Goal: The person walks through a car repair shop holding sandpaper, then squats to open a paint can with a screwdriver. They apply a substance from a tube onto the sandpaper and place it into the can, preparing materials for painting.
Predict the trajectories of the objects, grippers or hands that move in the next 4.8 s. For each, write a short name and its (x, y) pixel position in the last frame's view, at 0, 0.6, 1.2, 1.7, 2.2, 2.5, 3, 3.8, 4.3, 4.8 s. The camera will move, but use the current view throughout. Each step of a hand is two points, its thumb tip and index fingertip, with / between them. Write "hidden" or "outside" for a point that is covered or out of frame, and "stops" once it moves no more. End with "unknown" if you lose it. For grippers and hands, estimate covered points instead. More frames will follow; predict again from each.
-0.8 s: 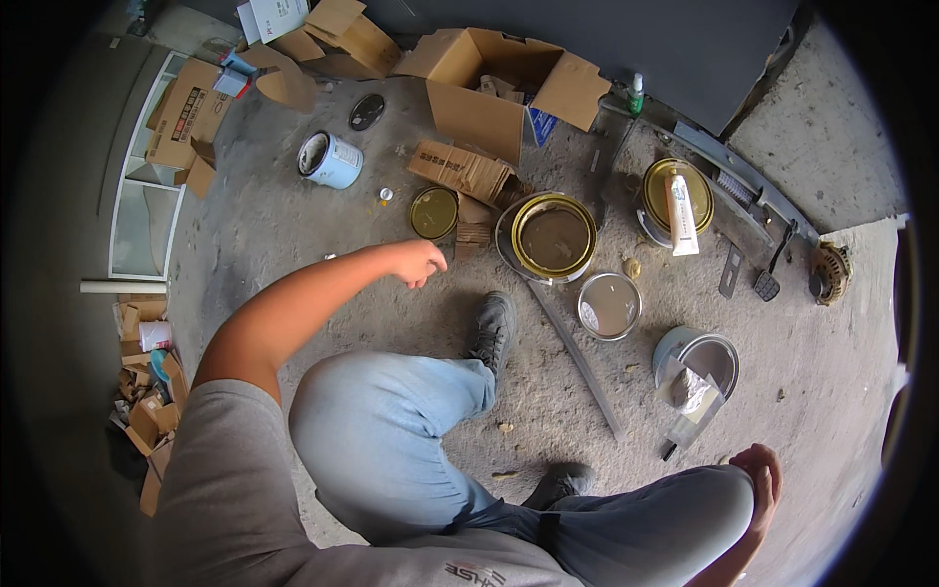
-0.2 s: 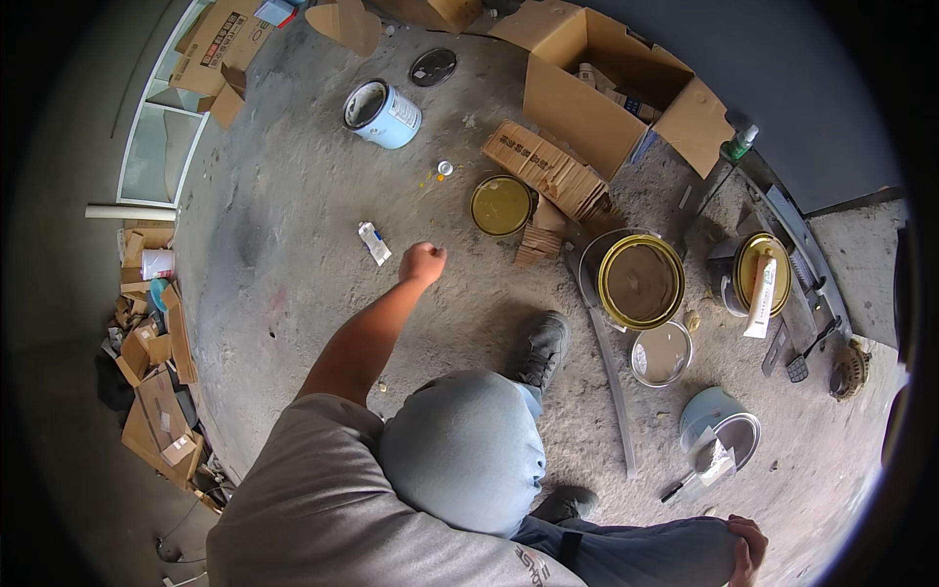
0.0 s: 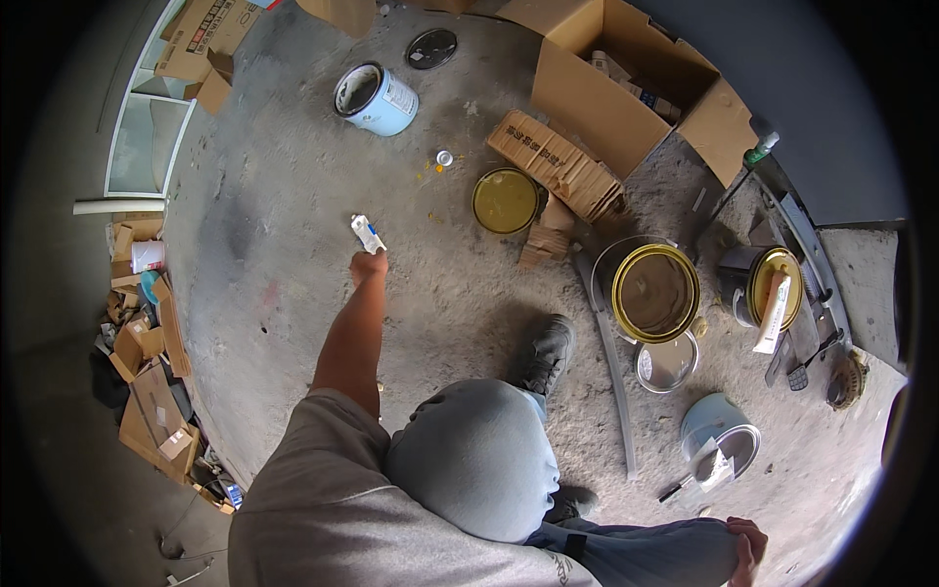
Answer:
white and blue hardener tube with orange tip: (367, 235) (373, 225) (779, 472) (719, 506) (698, 513) (692, 516) (681, 522) (671, 532) (672, 522) (684, 503)
left hand: (383, 247)/(373, 257) (382, 229)/(383, 238) (742, 480)/(723, 491) (688, 516)/(675, 523) (673, 521)/(657, 523) (670, 521)/(655, 525) (669, 520)/(653, 525) (682, 508)/(672, 516) (680, 501)/(673, 503) (692, 485)/(691, 476)
right hand: (745, 529)/(738, 520) (750, 520)/(745, 517) (732, 525)/(725, 508) (693, 526)/(683, 522) (678, 528)/(664, 533) (677, 527)/(660, 534) (674, 524)/(654, 532) (682, 518)/(657, 530) (688, 507)/(683, 501) (699, 494)/(695, 492)

